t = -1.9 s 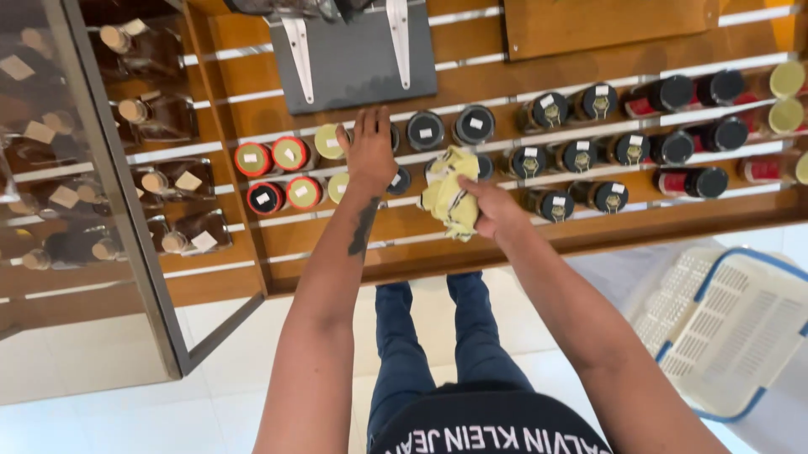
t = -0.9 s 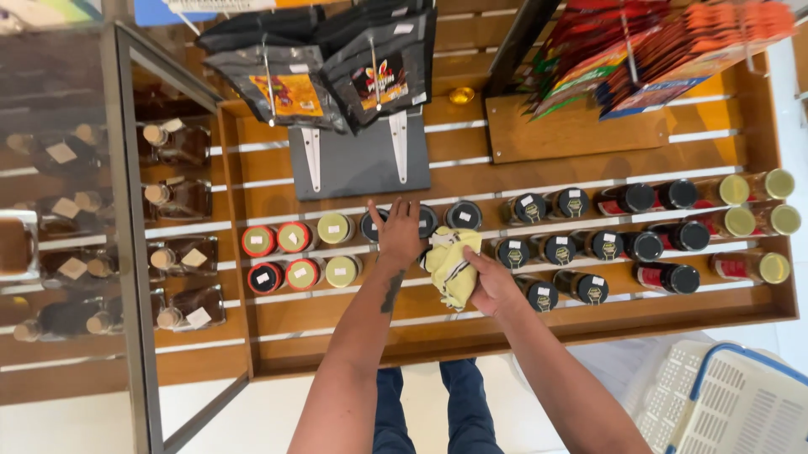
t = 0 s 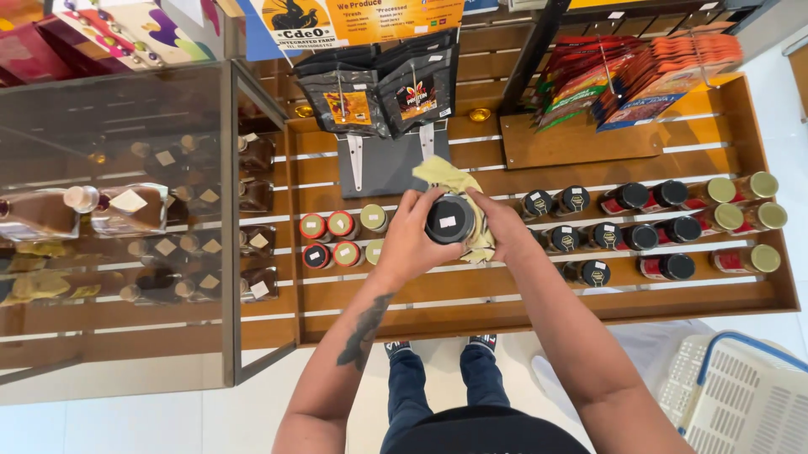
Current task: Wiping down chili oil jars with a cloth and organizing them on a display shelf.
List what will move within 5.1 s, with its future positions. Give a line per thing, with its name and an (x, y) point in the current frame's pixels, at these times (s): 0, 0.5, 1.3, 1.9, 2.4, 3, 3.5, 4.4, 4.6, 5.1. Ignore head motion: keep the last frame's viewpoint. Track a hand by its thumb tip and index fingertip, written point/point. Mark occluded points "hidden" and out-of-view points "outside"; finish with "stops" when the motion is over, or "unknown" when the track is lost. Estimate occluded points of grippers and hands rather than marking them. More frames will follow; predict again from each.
yellow cloth: (462, 195) (458, 231) (456, 201) (449, 254) (468, 189) (457, 254) (457, 257) (461, 241) (454, 254) (462, 236)
black-lidded chili oil jar: (449, 219) (419, 208) (424, 220) (427, 213) (416, 196) (433, 213) (440, 216) (439, 211) (439, 214) (425, 212)
left hand: (461, 250)/(444, 192) (446, 238)/(412, 177) (442, 247)/(419, 189) (460, 243)/(415, 179) (447, 229)/(405, 170) (449, 252)/(420, 170) (448, 255)/(437, 168) (469, 239)/(423, 163) (457, 247)/(428, 163) (448, 249)/(422, 173)
right hand: (478, 188)/(466, 205) (463, 201)/(456, 207) (449, 195)/(443, 194) (463, 198)/(445, 207) (447, 206)/(438, 198) (475, 192)/(445, 199) (474, 196)/(447, 206) (480, 195)/(452, 198) (475, 200)/(451, 203) (474, 198)/(456, 202)

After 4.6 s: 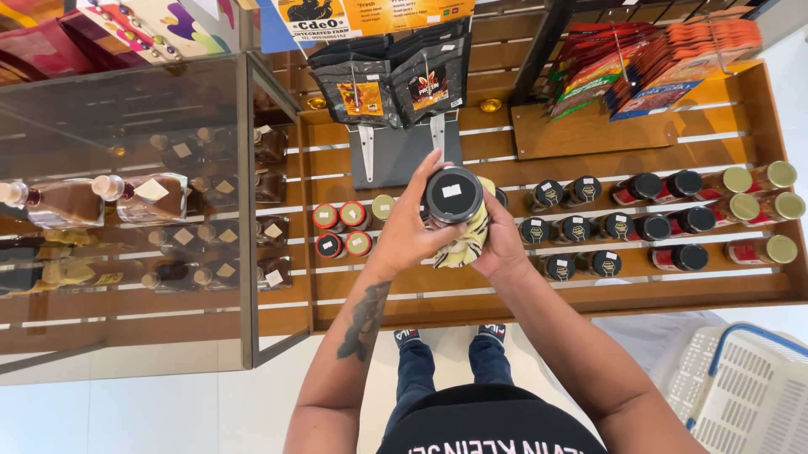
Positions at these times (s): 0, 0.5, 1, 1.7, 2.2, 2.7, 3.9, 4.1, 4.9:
yellow cloth: (465, 240) (471, 223) (478, 214) (474, 211) (485, 222) (479, 248) (481, 254) (483, 254) (478, 208)
left hand: (468, 231)/(440, 150) (459, 233)/(434, 160) (475, 223)/(435, 164) (449, 235)/(441, 176) (475, 215)/(457, 168) (463, 207)/(451, 166) (454, 215)/(458, 182) (451, 216)/(457, 185) (441, 237)/(434, 209)
right hand: (485, 187)/(461, 191) (484, 186)/(466, 191) (489, 182)/(468, 188) (475, 183)/(466, 195) (495, 186)/(475, 197) (499, 228)/(482, 232) (499, 235)/(486, 242) (501, 235)/(488, 243) (475, 219)/(481, 206)

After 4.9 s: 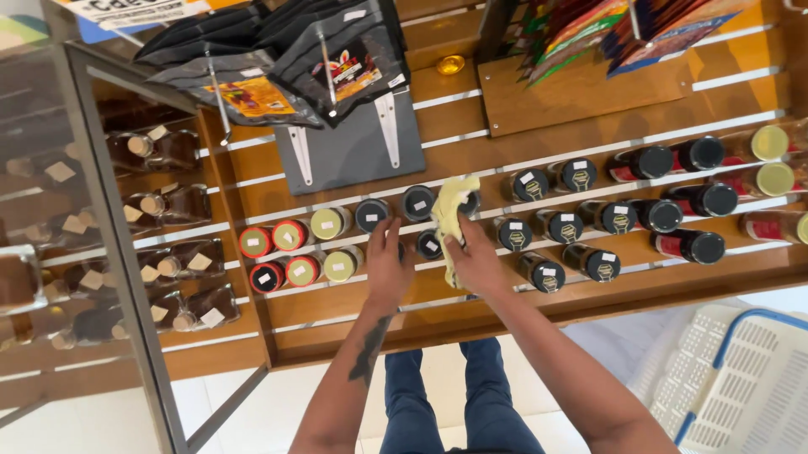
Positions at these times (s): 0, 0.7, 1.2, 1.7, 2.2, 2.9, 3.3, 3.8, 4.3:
yellow cloth: (452, 221) (437, 227) (461, 226) (487, 205) (510, 212) (492, 174) (521, 282) (486, 339) (450, 318)
black-lidded chili oil jar: (468, 201) (468, 201) (468, 201) (468, 201) (470, 194) (477, 212) (492, 285) (464, 359) (396, 359)
left hand: (412, 249)/(400, 219) (397, 264)/(390, 241) (403, 261)/(396, 235) (455, 221)/(442, 185) (478, 213)/(460, 173) (485, 229)/(474, 185) (506, 319)/(483, 225) (474, 378)/(441, 296) (436, 399)/(370, 292)
right hand: (448, 238)/(456, 214) (439, 238)/(447, 225) (468, 232)/(479, 209) (498, 206)/(504, 188) (520, 212)/(521, 196) (492, 229)/(495, 191) (502, 198)/(484, 201) (478, 243)/(446, 239) (473, 281)/(426, 268)

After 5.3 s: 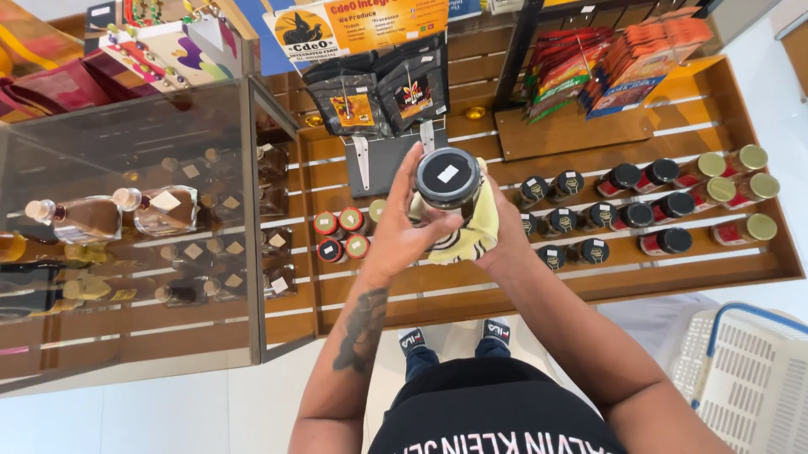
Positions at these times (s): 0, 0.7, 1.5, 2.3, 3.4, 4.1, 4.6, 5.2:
yellow cloth: (470, 230) (465, 222) (443, 182) (484, 215) (493, 210) (507, 243) (493, 272) (496, 265)
black-lidded chili oil jar: (446, 182) (431, 181) (430, 201) (433, 174) (457, 175) (498, 172) (492, 182) (481, 189)
left hand: (469, 225)/(424, 146) (474, 212)/(416, 149) (461, 231)/(434, 167) (460, 209)/(415, 138) (481, 208)/(441, 139) (497, 199)/(489, 153) (489, 206)/(488, 169) (476, 210)/(478, 178)
right hand: (485, 167)/(462, 174) (479, 174)/(455, 180) (435, 168)/(443, 151) (482, 176)/(463, 184) (497, 176)/(490, 179) (523, 230)/(516, 230) (502, 258)/(498, 262) (502, 253)/(500, 258)

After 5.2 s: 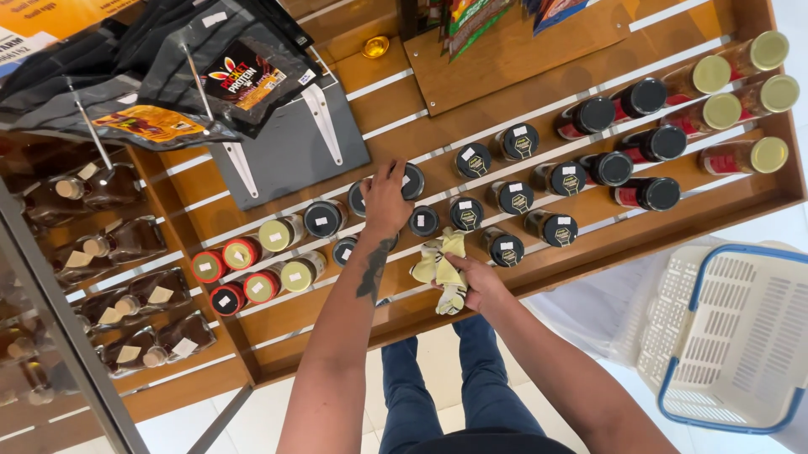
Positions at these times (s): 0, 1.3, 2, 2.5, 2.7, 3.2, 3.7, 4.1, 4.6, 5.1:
yellow cloth: (443, 269) (445, 277) (397, 256) (400, 291) (360, 311) (378, 324) (387, 338) (369, 359) (347, 392) (297, 396)
small black-lidded chili oil jar: (423, 221) (419, 222) (380, 282) (349, 346) (324, 339) (319, 384) (312, 383) (313, 369) (272, 406) (243, 402)
left hand: (408, 203)/(404, 159) (428, 235)/(411, 207) (409, 300)/(385, 254) (377, 361)/(341, 304) (353, 352)/(315, 300) (351, 397)/(311, 334) (349, 390)/(300, 334) (353, 377)/(297, 322) (331, 425)/(269, 337) (310, 414)/(242, 340)
right hand: (448, 255)/(448, 254) (454, 257)/(453, 258) (383, 322)/(396, 269) (414, 256)/(398, 260) (372, 350)/(376, 352) (366, 278)/(355, 288) (371, 271)/(358, 290) (351, 292)/(334, 311) (345, 319)/(313, 342) (295, 388)/(284, 367)

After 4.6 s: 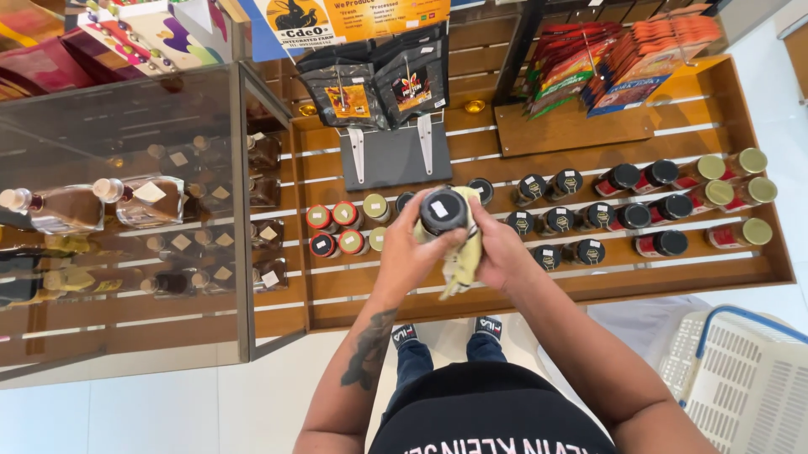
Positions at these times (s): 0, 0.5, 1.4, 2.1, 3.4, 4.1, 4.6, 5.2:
yellow cloth: (462, 252) (454, 216) (447, 251) (458, 220) (483, 269) (494, 292) (491, 279) (490, 279)
small black-lidded chili oil jar: (443, 213) (428, 206) (414, 204) (425, 214) (470, 229) (480, 228) stops
left hand: (471, 238)/(438, 188) (460, 228)/(422, 185) (445, 230)/(404, 182) (444, 227)/(417, 186) (482, 245)/(464, 213) (486, 242)/(477, 216) (484, 249)/(475, 218) (477, 203)/(466, 189)
right hand: (479, 195)/(450, 212) (466, 197)/(445, 204) (457, 205)/(441, 217) (466, 195)/(454, 192) (498, 246)/(488, 249) (506, 274)/(500, 283) (500, 260)/(496, 268) (498, 258)/(493, 266)

